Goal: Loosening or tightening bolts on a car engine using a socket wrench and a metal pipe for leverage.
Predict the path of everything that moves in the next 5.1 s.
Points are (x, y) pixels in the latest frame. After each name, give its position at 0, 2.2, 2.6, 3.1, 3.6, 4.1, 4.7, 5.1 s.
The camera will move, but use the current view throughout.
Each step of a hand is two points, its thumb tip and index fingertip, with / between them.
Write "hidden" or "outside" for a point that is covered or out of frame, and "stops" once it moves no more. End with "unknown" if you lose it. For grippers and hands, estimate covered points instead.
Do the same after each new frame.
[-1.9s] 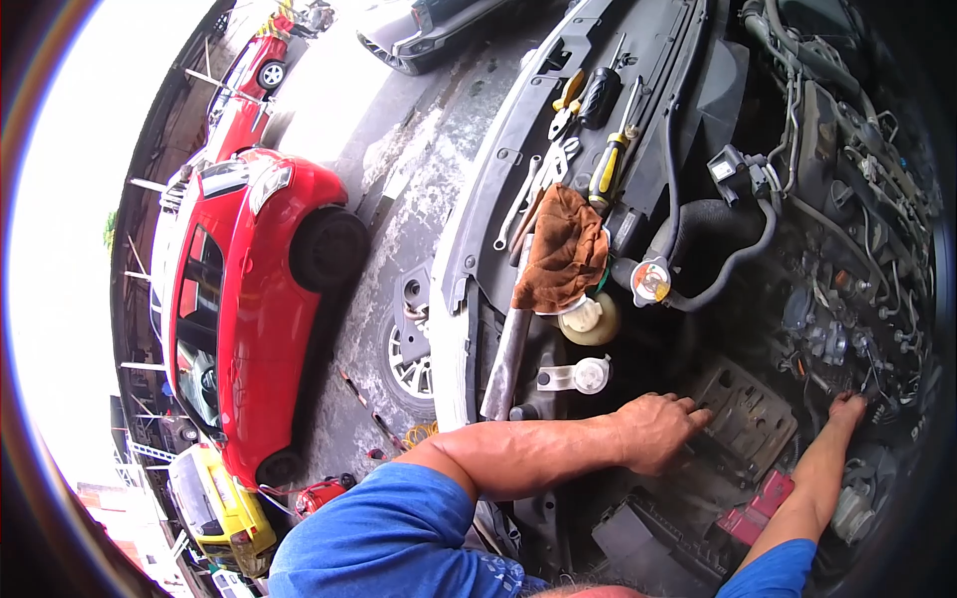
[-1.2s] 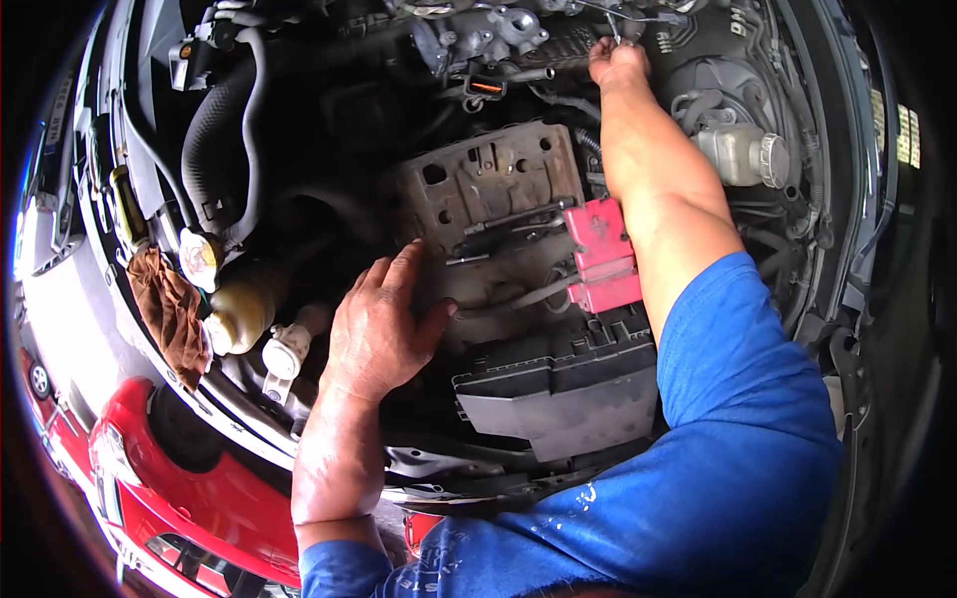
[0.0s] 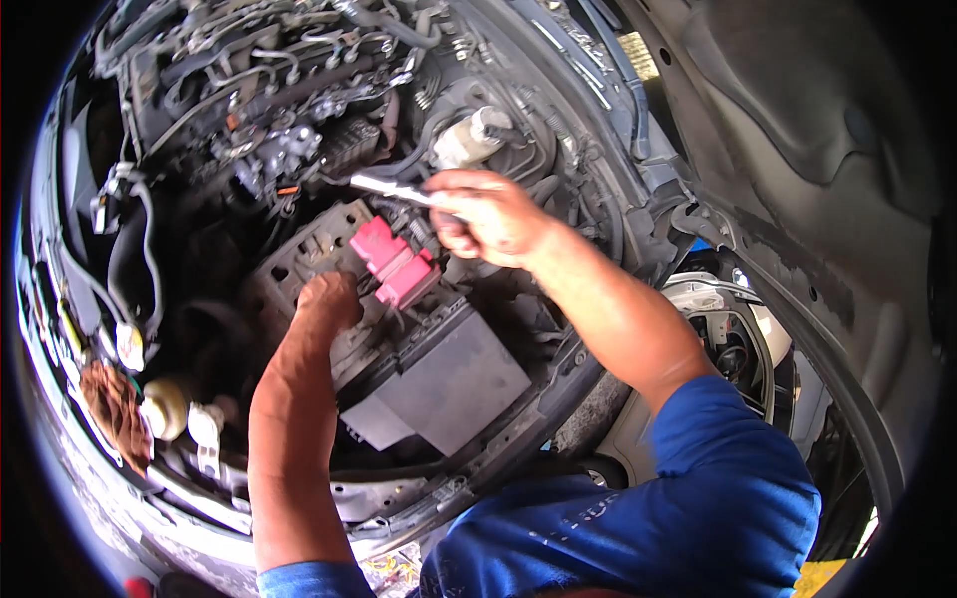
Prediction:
ratchet wrench with dark handle: hidden (338, 562) (316, 526) (334, 416) (426, 94) (395, 77) (409, 100) (406, 100)
chrome socket extension bar: (401, 190) (313, 496) (301, 454) (287, 347) (335, 125) (348, 125) (370, 115) (370, 110)
orange-brown and green rag bundle: (115, 414) (115, 414) (115, 414) (115, 414) (115, 414) (115, 414) (117, 410) (73, 462)
left hand: (343, 303)/(339, 292) (347, 545)/(359, 522) (314, 502)/(336, 472) (348, 432)/(325, 415) (287, 412)/(253, 364) (165, 460)/(149, 442) (134, 441)/(111, 440) unknown
right hand: (432, 201)/(415, 200) (351, 509)/(315, 480) (344, 468)/(319, 448) (372, 413)/(316, 359) (363, 155)/(358, 134) (356, 132)/(359, 129) (370, 134)/(374, 119) (364, 128)/(371, 114)

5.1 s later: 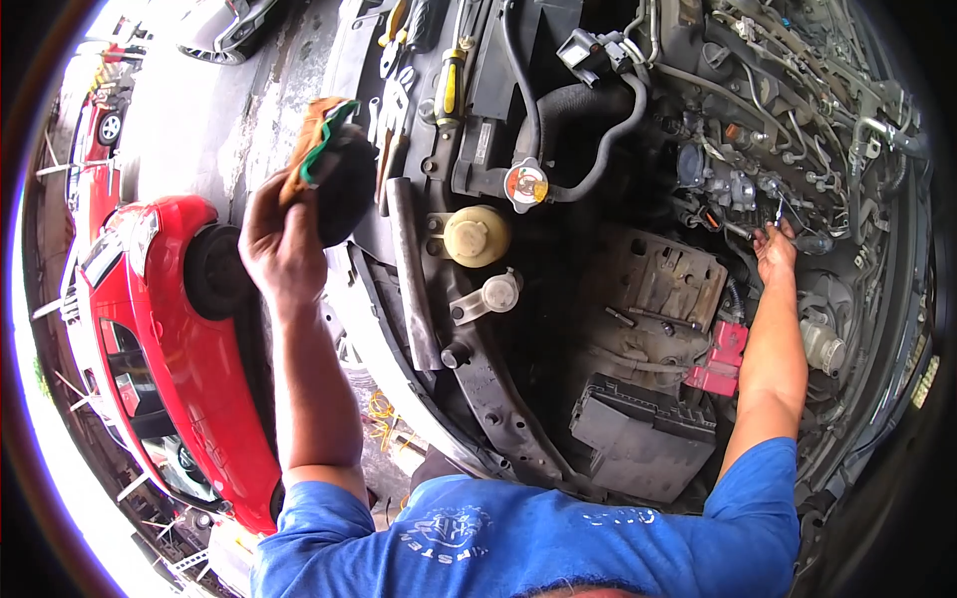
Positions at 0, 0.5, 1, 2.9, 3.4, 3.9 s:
chrome socket extension bar: (779, 212) (777, 212) (780, 211) (784, 225) (808, 243) (777, 215)
long metal pipe: (413, 277) (413, 277) (338, 283) (779, 213) (782, 216) hidden
orange-brown and green rag bundle: (326, 161) (361, 258) (435, 300) stops
left hand: (300, 193)/(296, 175) (414, 286)/(380, 256) (329, 227)/(359, 219) (748, 156)/(747, 155) (752, 184)/(744, 178) unknown

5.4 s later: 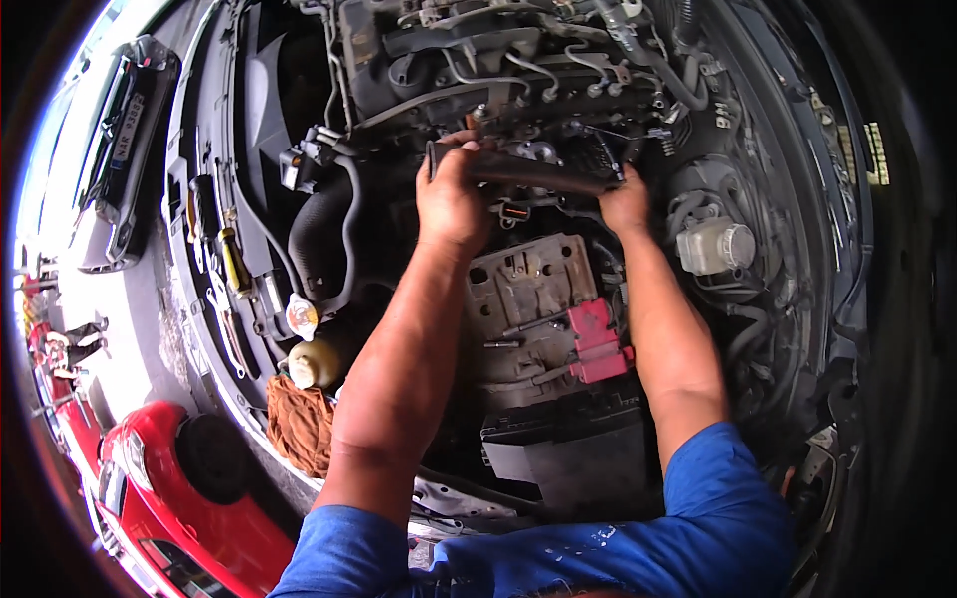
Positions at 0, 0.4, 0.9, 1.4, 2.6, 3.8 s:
ratchet wrench with dark handle: (628, 167) (559, 209) (496, 187) (488, 190) hidden (494, 193)
chrome socket extension bar: (610, 155) (549, 176) hidden hidden hidden (504, 166)
long metal pipe: (526, 172) (425, 213) (435, 158) (496, 201) hidden (395, 207)
left hand: (470, 143)/(478, 127) (281, 186)/(318, 163) (303, 112)/(356, 72) (409, 216)/(436, 153) (593, 106)/(566, 80) (317, 198)/(314, 168)
right hand: (607, 183)/(622, 162) (562, 219)/(571, 204) (495, 197)/(509, 185) (490, 198)/(499, 188) (491, 178)/(514, 165) (483, 198)/(518, 171)

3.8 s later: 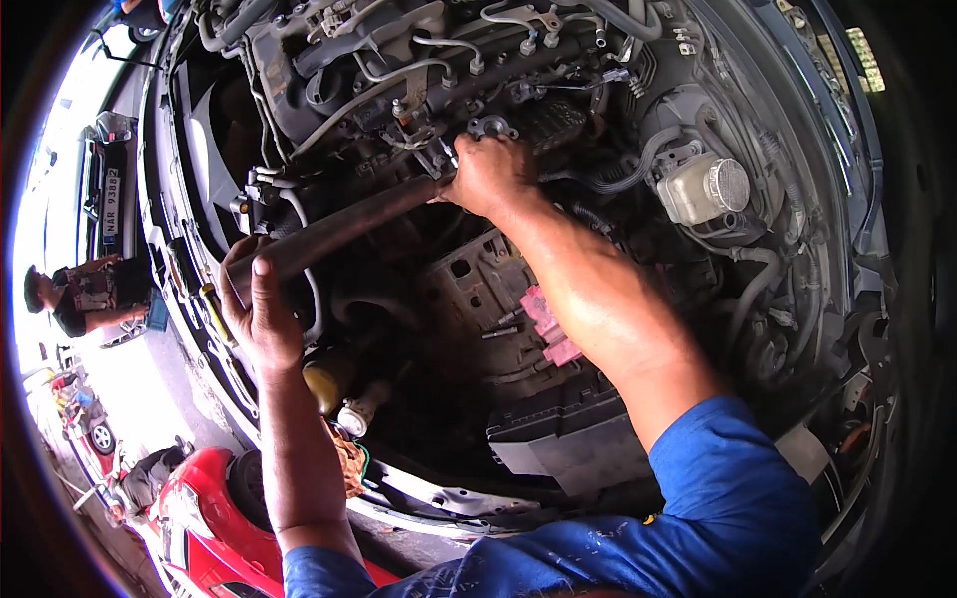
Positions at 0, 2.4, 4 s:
ratchet wrench with dark handle: (449, 184) (562, 138) (553, 125)
chrome socket extension bar: (452, 154) (512, 139) hidden
long metal pipe: (336, 232) (506, 275) (509, 275)
left hand: (259, 246)/(251, 217) (443, 288)/(446, 285) (544, 146)/(529, 123)
right hand: (437, 192)/(468, 155) (536, 157)/(545, 157) (530, 86)/(509, 94)

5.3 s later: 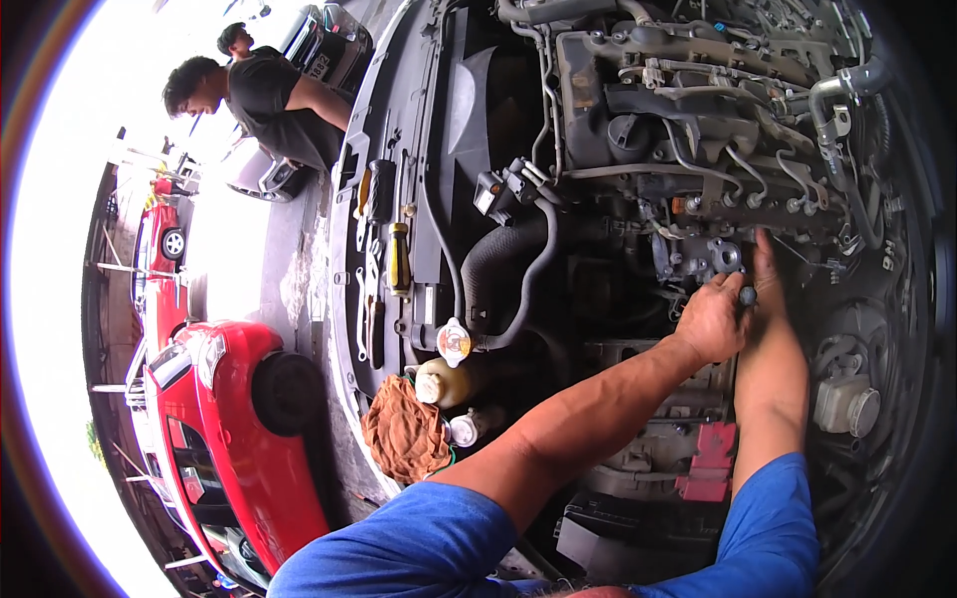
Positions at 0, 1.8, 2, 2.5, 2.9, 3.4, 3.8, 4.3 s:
ratchet wrench with dark handle: (746, 296) (727, 297) (714, 289) (680, 285) (716, 278) (715, 277) (710, 272) (782, 277)
left hand: (746, 309)/(740, 286) (734, 313)/(729, 284) (726, 303)/(714, 279) (697, 290)/(681, 277) (739, 297)/(723, 277) (743, 296)/(731, 277) (738, 289)/(726, 270) (787, 291)/(781, 264)
right hand: (757, 221)/(724, 220) (757, 217)/(730, 213) (760, 217)/(734, 212) (754, 212)/(731, 209) (757, 217)/(737, 211) (751, 212)/(728, 209) (731, 272)/(738, 264) (715, 284)/(719, 271)

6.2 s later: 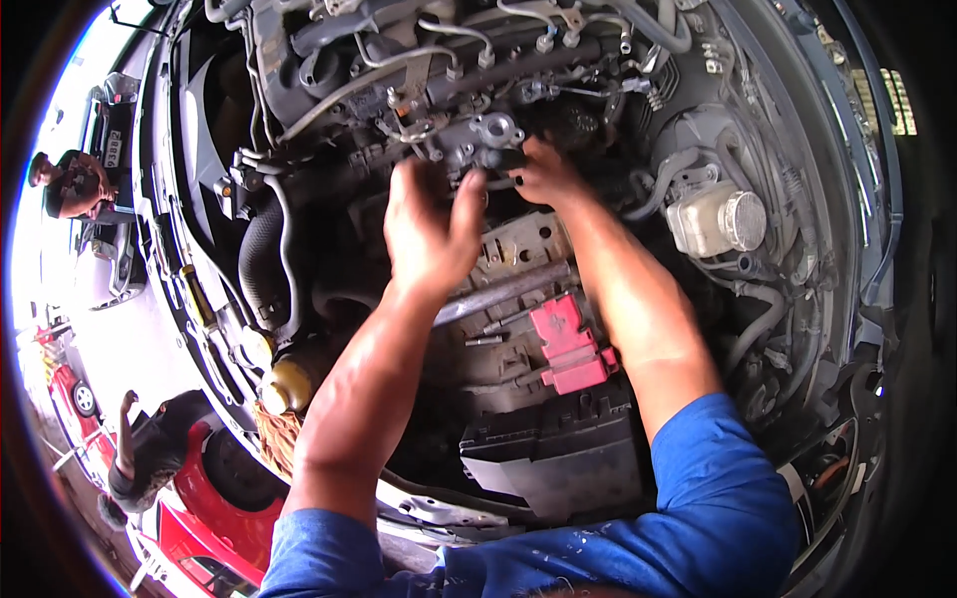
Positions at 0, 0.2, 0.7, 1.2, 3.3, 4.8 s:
long metal pipe: (501, 295) (498, 292) (456, 303) (390, 221) (394, 212) (577, 110)
left hand: (493, 185)/(453, 162) (437, 316)/(428, 291) (400, 348)/(385, 308) (288, 290)/(277, 240) (367, 213)/(356, 187) (610, 45)/(609, 44)
right hand: (512, 169)/(506, 143) (501, 160)/(522, 133) (504, 168)/(511, 154) (507, 165)/(510, 155) (489, 152)/(499, 125) (498, 161)/(512, 148)

